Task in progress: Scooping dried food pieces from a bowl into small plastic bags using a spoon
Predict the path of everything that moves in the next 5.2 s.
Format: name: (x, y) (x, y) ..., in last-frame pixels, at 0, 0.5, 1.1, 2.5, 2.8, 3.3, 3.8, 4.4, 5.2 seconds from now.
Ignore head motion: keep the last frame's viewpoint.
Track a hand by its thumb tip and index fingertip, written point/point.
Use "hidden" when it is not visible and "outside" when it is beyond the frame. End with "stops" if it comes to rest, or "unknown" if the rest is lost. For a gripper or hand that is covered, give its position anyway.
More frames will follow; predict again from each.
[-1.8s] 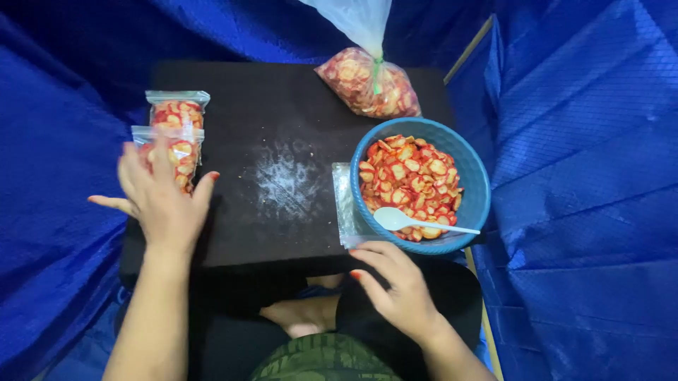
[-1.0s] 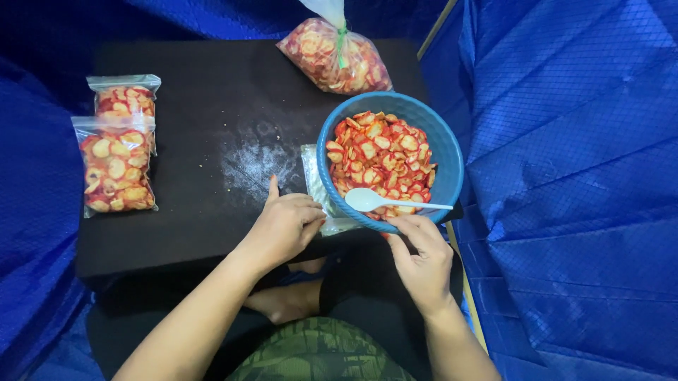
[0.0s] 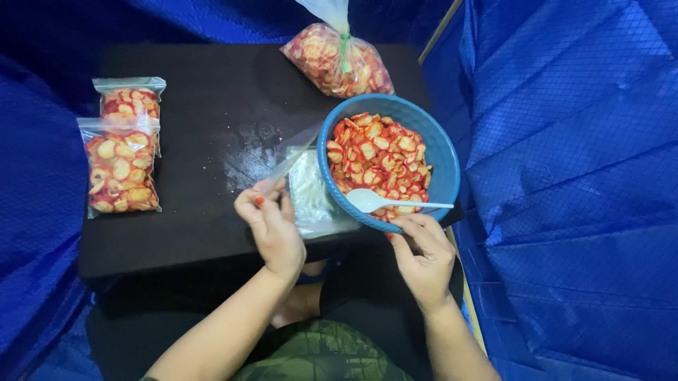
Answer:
small clear zip bag: (291, 167) (282, 180) (299, 222) (314, 249) (310, 256) (321, 264) (304, 237) (298, 220) (306, 202)
left hand: (259, 197)/(258, 196) (266, 220)/(260, 216) (301, 259)/(294, 261) (330, 288)/(313, 210) (321, 321)/(303, 201) (281, 212)/(305, 214) (265, 217)/(257, 203) (244, 191)/(248, 196) (328, 242)/(304, 157)
right hand: (389, 229)/(390, 222) (363, 270)/(371, 231) (338, 236)/(357, 230) (325, 264)/(317, 253) (330, 277)/(314, 238) (343, 289)/(320, 236) (356, 263)/(339, 210) (348, 242)/(335, 188) (319, 228)/(305, 188)

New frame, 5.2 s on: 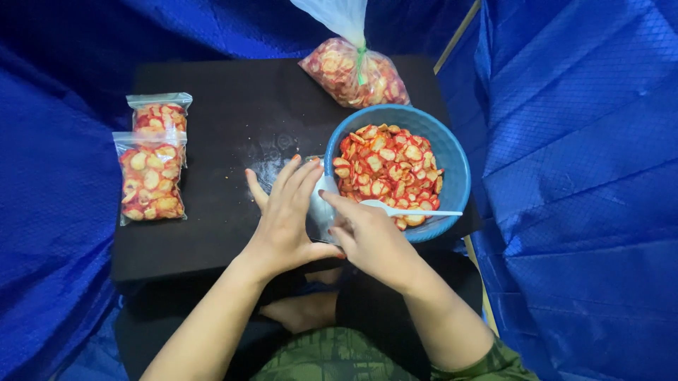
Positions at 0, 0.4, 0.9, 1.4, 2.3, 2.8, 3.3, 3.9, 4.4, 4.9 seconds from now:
white plastic spoon: (398, 212) (398, 212) (393, 215) (428, 198) (399, 195) (409, 186) (389, 202) (403, 205) (374, 176) (385, 201)
small clear zip bag: (322, 212) (323, 201) (319, 202) (320, 207) (323, 202) (322, 202) (321, 202) (322, 202) (321, 201) (306, 176)
left hand: (343, 251)/(321, 167) (341, 232)/(322, 167) (347, 233)/(310, 162) (354, 257)/(310, 160) (354, 246)/(319, 166) (353, 244)/(316, 162) (352, 244)/(318, 163) (352, 246)/(318, 165) (352, 244)/(318, 165) (334, 197)/(302, 140)
right hand: (335, 237)/(321, 198) (353, 227)/(338, 196) (408, 219)/(405, 216) (442, 204)/(436, 212) (417, 199)/(401, 199) (429, 190)/(413, 190) (397, 208)/(400, 205) (421, 209)/(407, 212) (398, 190)/(379, 179) (398, 199)/(398, 211)

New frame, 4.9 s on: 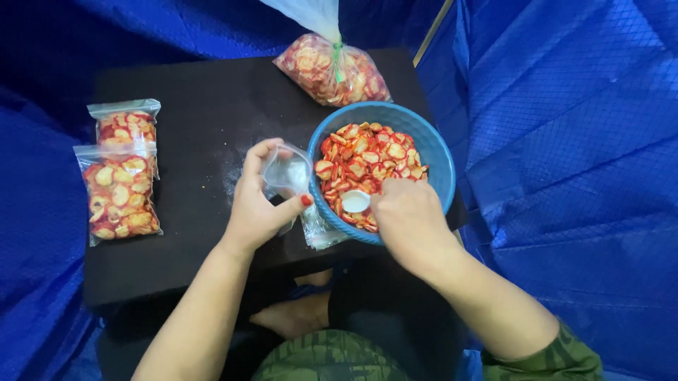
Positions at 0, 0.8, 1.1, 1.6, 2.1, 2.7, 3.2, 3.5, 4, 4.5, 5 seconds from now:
white plastic spoon: (369, 200) (377, 170) (327, 156) (379, 196) (366, 200) (373, 190) (381, 163) (427, 177) (397, 208) (423, 148) (414, 170)
small clear zip bag: (286, 180) (302, 188) (288, 187) (266, 177) (290, 182) (294, 182) (297, 181) (285, 168) (310, 186) (305, 191) (308, 192)
left hand: (316, 200)/(280, 143) (324, 224)/(301, 152) (295, 209)/(300, 142) (273, 195)/(262, 131) (304, 234)/(290, 147) (312, 234)/(300, 150) (325, 222)/(295, 143) (315, 215)/(288, 137) (334, 224)/(318, 161) (324, 241)/(312, 161) (333, 235)/(309, 161)
right hand: (381, 197)/(382, 209) (401, 183)/(388, 168) (351, 160)/(340, 147) (400, 194)/(395, 207) (384, 204)/(378, 209) (395, 198)/(378, 195) (408, 177)/(387, 170) (448, 181)/(432, 183) (411, 210)/(408, 216) (442, 158)/(425, 154) (429, 174)/(418, 176)

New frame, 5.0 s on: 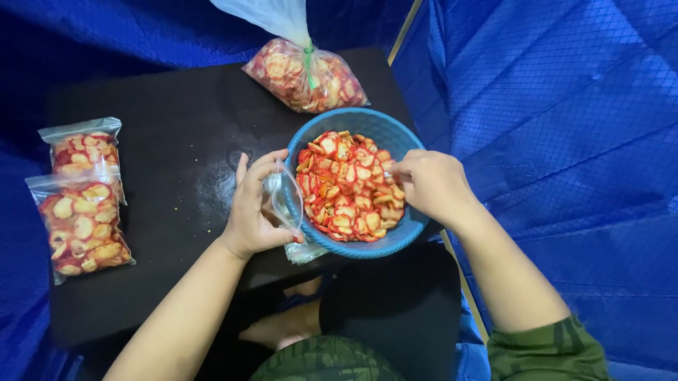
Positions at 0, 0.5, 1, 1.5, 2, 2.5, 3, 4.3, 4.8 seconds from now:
white plastic spoon: (390, 170) (402, 140) (357, 172) (390, 167) (405, 182) (402, 170) (398, 157) (388, 194) (350, 166)
left hand: (312, 243)/(283, 170) (314, 242)/(280, 171) (316, 240)/(281, 175) (317, 242)/(282, 174) (316, 241)/(282, 169) (321, 242)/(286, 173) (317, 248)/(284, 164) (317, 233)/(285, 174) (316, 230)/(284, 174)
right hand: (405, 174)/(394, 176) (421, 142)/(407, 142) (377, 166)/(367, 171) (410, 159)/(400, 165) (420, 167)/(422, 180) (383, 196)/(379, 193) (412, 157)/(406, 157) (404, 196)/(398, 193) (378, 173)/(356, 170)

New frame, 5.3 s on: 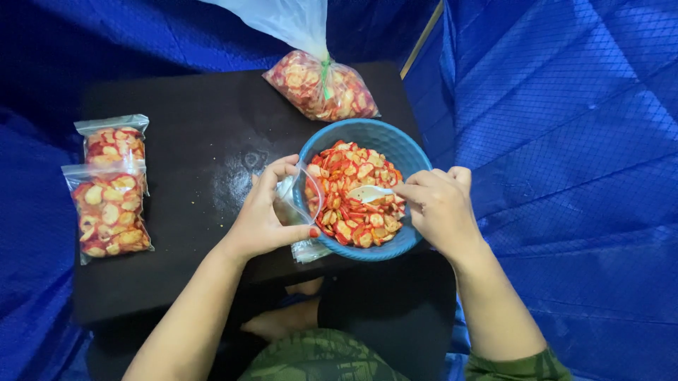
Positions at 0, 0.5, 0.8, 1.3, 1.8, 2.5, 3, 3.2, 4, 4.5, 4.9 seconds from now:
white plastic spoon: (388, 192) (395, 180) (364, 168) (376, 187) (390, 193) (335, 177) (326, 168) (344, 165) (378, 197) (378, 204) (347, 200)
small clear zip bag: (299, 197) (297, 195) (297, 195) (295, 193) (295, 194) (289, 195) (290, 199) (279, 201) stops
left hand: (322, 231)/(296, 174) (322, 231)/(297, 169) (321, 231)/(296, 168) (317, 225)/(294, 169) (317, 226)/(295, 168) (312, 228)/(290, 166) (307, 224)/(294, 170) (278, 210)/(283, 162) (297, 221)/(285, 166) (292, 219)/(286, 168) (306, 234)/(290, 169)
right hand: (403, 189)/(394, 194) (410, 183)/(401, 181) (390, 173)/(372, 172) (391, 193)/(381, 189) (406, 195)/(395, 193) (357, 173)/(344, 174) (360, 165)/(341, 167) (372, 168)/(357, 169) (398, 201)/(389, 197) (398, 209)/(387, 204) (375, 195)/(356, 196)

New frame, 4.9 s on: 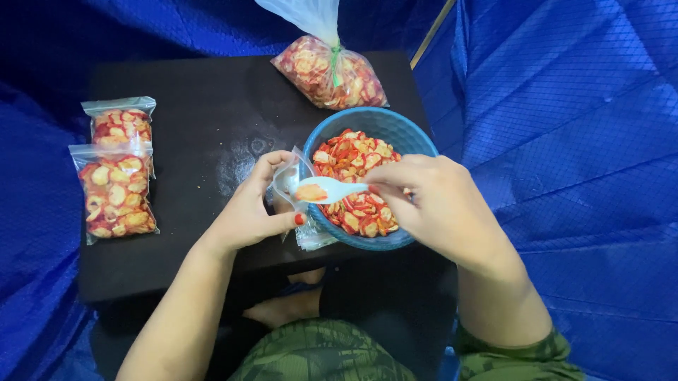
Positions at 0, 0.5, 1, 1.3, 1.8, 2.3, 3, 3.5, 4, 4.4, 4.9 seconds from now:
white plastic spoon: (355, 187) (296, 176) (315, 165) (331, 156) (369, 185) (372, 190) (350, 155) (399, 186) stops
small clear zip bag: (289, 190) (288, 191) (276, 186) (273, 182) (283, 191) (287, 194) (276, 193) (260, 199) (325, 195) (283, 188) (266, 198)
left hand: (312, 222)/(298, 157) (309, 216)/(302, 170) (301, 205)/(295, 154) (284, 200)/(283, 153) (294, 224)/(289, 155) (313, 230)/(308, 167) (296, 218)/(291, 168) (285, 225)/(260, 171) (317, 261)/(291, 196) (306, 241)/(297, 219) (280, 225)/(290, 215)
right hand: (382, 184)/(363, 185) (320, 171)/(321, 179) (294, 162)/(297, 172) (353, 163)/(346, 155) (386, 199)/(377, 189) (392, 196)/(382, 191) (376, 164)/(360, 162) (306, 283)/(318, 214) (325, 224)/(330, 188) (311, 244)/(320, 182) (297, 246)/(300, 220)

